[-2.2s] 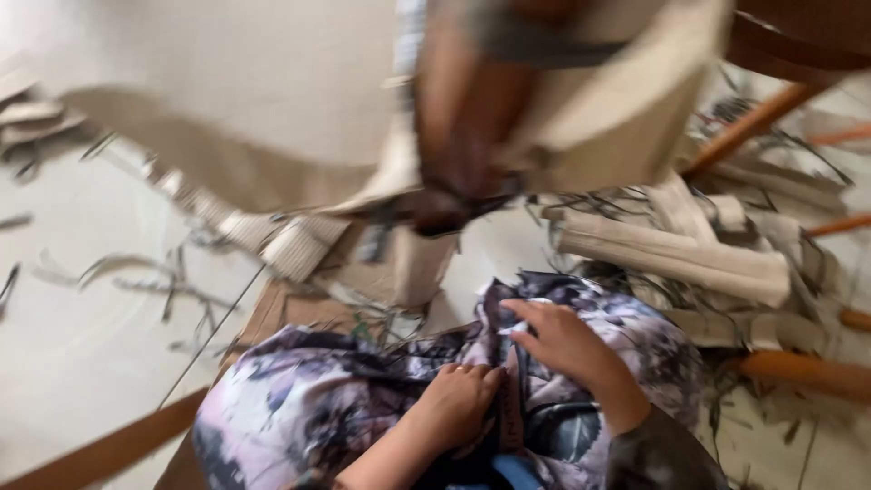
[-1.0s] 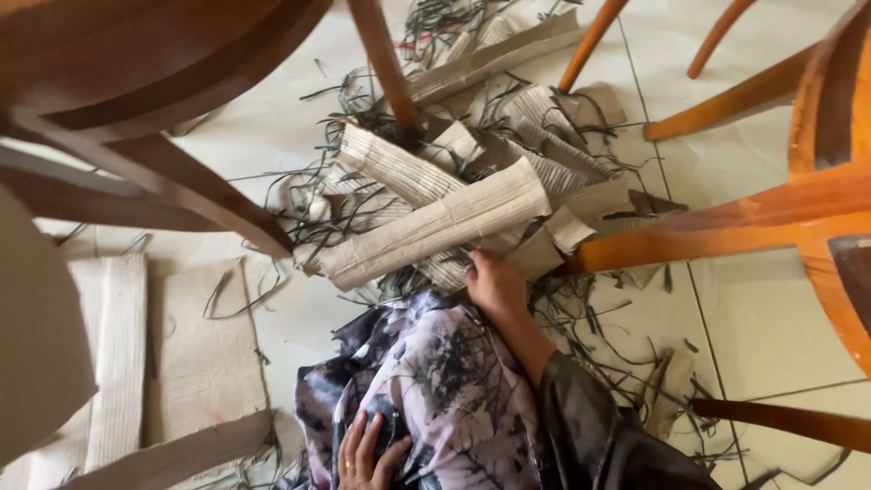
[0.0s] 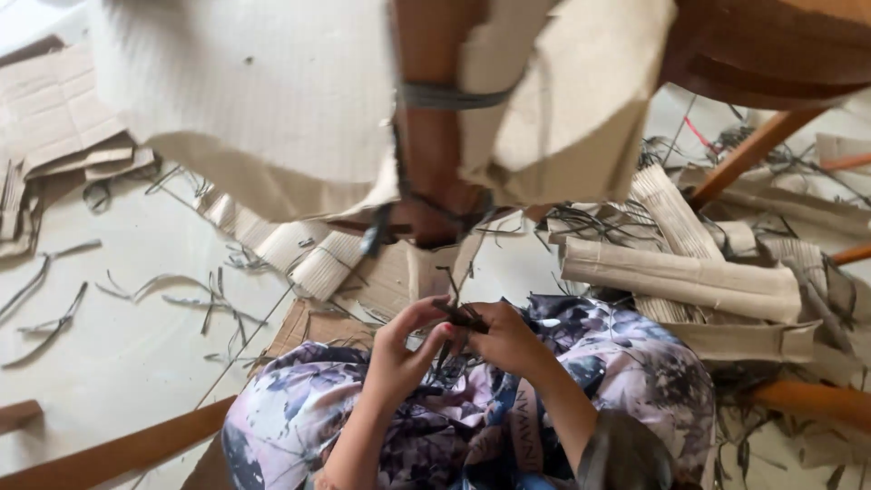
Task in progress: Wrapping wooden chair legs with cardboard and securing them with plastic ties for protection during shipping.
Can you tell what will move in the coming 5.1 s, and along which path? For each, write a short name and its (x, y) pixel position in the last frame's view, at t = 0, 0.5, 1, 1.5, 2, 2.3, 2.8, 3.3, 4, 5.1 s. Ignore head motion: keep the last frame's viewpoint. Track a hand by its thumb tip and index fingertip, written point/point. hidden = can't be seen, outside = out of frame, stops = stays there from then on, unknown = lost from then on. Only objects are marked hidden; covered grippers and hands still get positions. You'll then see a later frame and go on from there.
dark plastic tie: (460, 317) (442, 306) (445, 303) (445, 304) (510, 239) (454, 239) (398, 237) (447, 267) (436, 261) (437, 265)
left hand: (450, 329)/(446, 299) (429, 307)/(421, 302) (409, 297)/(403, 280) (404, 297)/(399, 279) (386, 256)/(393, 242) (395, 243)/(414, 234) (367, 235)/(378, 232) (439, 281)/(434, 272) (426, 272)/(440, 269) (426, 285)/(430, 283)
right hand: (441, 331)/(448, 343) (462, 321)/(460, 323) (491, 333)/(486, 281) (494, 314)/(488, 323) (523, 256)/(521, 246) (502, 233)/(495, 238) (485, 248)/(492, 235) (465, 286)/(450, 279) (441, 280)/(433, 266) (447, 276)/(454, 284)

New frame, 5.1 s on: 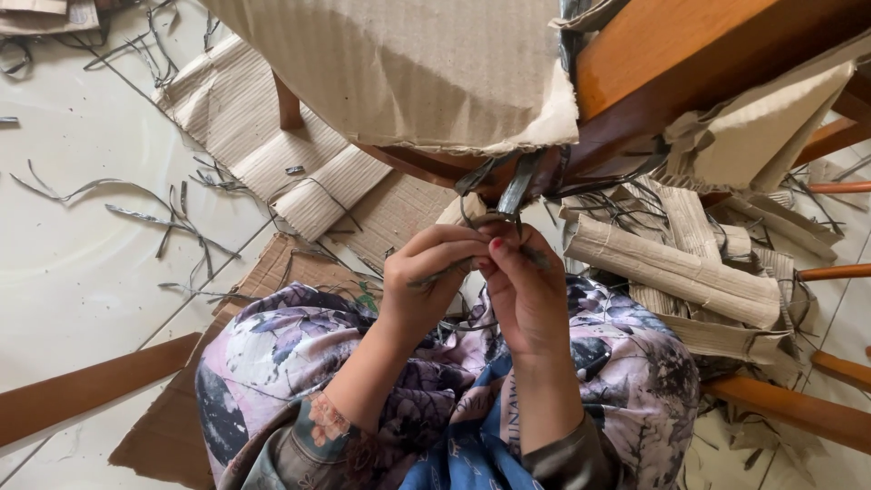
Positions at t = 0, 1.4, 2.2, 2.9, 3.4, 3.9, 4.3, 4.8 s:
dark plastic tie: (495, 229) (464, 207) (462, 209) (452, 235) (449, 215) (463, 221) (465, 216) (462, 213)
left hand: (485, 251)/(492, 250) (389, 160)/(417, 180) (466, 205)/(470, 203) (468, 220)/(467, 219) (463, 219)/(466, 216) (455, 224)/(464, 221) (449, 232)/(468, 227) (443, 231)/(465, 224)
right hand: (499, 243)/(505, 253) (479, 211)/(500, 262) (479, 210)/(494, 260) (430, 247)/(429, 251) (469, 223)/(477, 212) (476, 221)/(480, 216) (467, 227)/(472, 221) (474, 222)/(471, 219)

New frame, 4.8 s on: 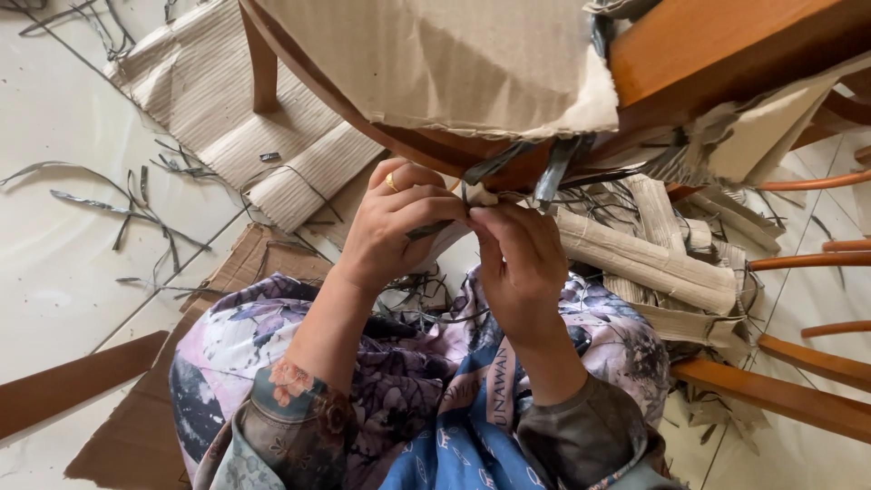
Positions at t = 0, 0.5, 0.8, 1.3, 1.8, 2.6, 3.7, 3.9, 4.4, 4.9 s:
dark plastic tie: hidden hidden hidden hidden hidden hidden (371, 280) (365, 287) (408, 258) (497, 263)
left hand: (448, 222)/(466, 216) (453, 209)/(436, 197) (459, 209)/(434, 179) (466, 227)/(427, 156) (468, 224)/(426, 149) (435, 182)/(401, 165) (368, 195)/(373, 166) (369, 199)/(372, 168) (402, 232)/(400, 231) (384, 220)/(379, 205)
right hand: (475, 214)/(474, 210) (475, 210)/(460, 212) (477, 212)/(468, 209) (477, 211)/(471, 212) (478, 211)/(473, 218) (494, 237)/(494, 236) (377, 281)/(370, 300) (394, 268)/(371, 289) (433, 292)/(425, 274) (542, 286)/(542, 281)

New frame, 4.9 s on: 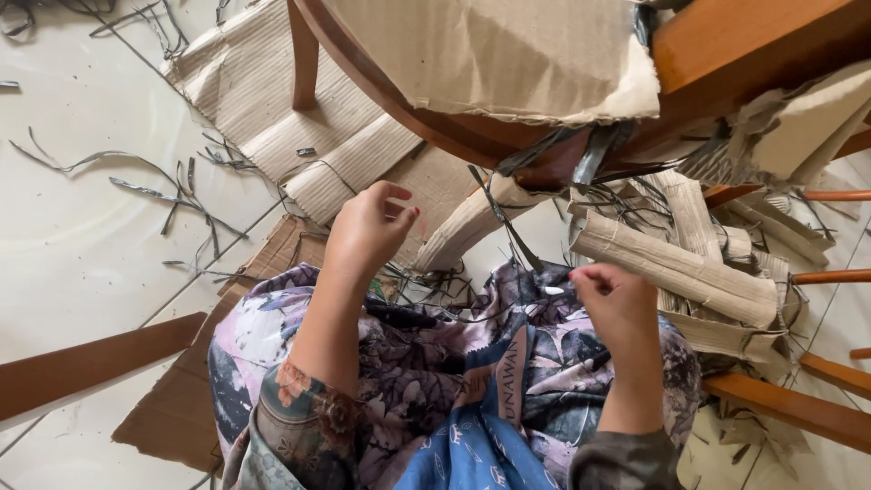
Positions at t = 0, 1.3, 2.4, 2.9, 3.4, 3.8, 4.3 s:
dark plastic tie: (524, 261) (476, 206) (482, 255) (472, 246) (464, 247) (456, 243) (476, 241)
left hand: (414, 214)/(410, 200) (443, 212)/(443, 215) (475, 270)/(480, 269) (467, 244)/(465, 242) (458, 250)/(451, 240) (442, 235)/(447, 257) (459, 208)/(451, 224)
right hand: (569, 286)/(569, 281) (503, 219)/(501, 235) (474, 270)/(478, 261) (471, 254)/(465, 255) (478, 259)/(474, 260) (458, 263)/(458, 246) (491, 255)/(491, 243)

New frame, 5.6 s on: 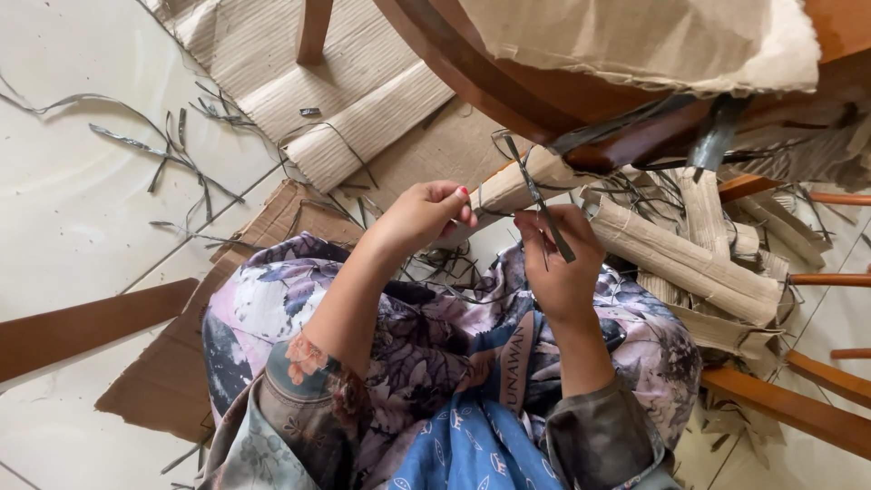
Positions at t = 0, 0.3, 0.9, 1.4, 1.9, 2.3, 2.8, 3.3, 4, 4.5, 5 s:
dark plastic tie: (493, 212) (494, 213) (482, 227) (477, 224) (482, 222) (478, 215) stops
left hand: (471, 195)/(477, 215) (478, 199)/(476, 220) (484, 223)/(482, 220) (481, 224)/(477, 225) (476, 227)/(470, 228) (478, 224)/(475, 224) (472, 228)/(468, 230) (475, 221)/(467, 223) (480, 229)/(476, 220) (479, 223)/(475, 226) (474, 209)/(468, 210)
right hand: (518, 218)/(520, 215) (517, 218)/(521, 216) (479, 243)/(483, 236) (467, 242)/(449, 252) (483, 231)/(481, 235) (476, 220)/(483, 215) (476, 218)/(481, 221) (468, 235)/(474, 218) (484, 221)/(483, 217) (476, 222)/(479, 218) (488, 231)/(487, 229)

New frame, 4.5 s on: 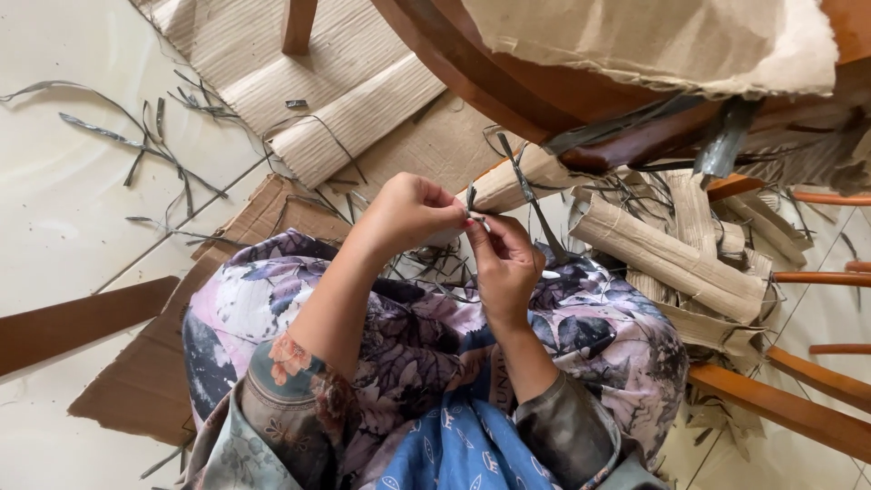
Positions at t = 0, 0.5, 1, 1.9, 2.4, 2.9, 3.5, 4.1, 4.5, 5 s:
dark plastic tie: hidden hidden hidden (427, 260) (452, 243) (474, 233) (553, 211) (447, 221) (463, 238) (459, 246)
left hand: (471, 220)/(467, 223) (465, 205)/(459, 206) (456, 194)/(451, 193) (413, 196)/(413, 182) (431, 229)/(437, 240) (413, 217)/(410, 233) (434, 193)/(451, 147) (429, 239)/(429, 228) (456, 243)/(449, 233) (461, 239)/(460, 235)
right hand: (468, 219)/(470, 216) (479, 228)/(479, 226) (481, 234)/(482, 228) (432, 269)/(434, 266) (470, 258)/(470, 258) (543, 253)/(535, 250) (546, 206)/(543, 199) (488, 215)/(487, 231) (478, 245)/(476, 244) (444, 264)/(444, 266)

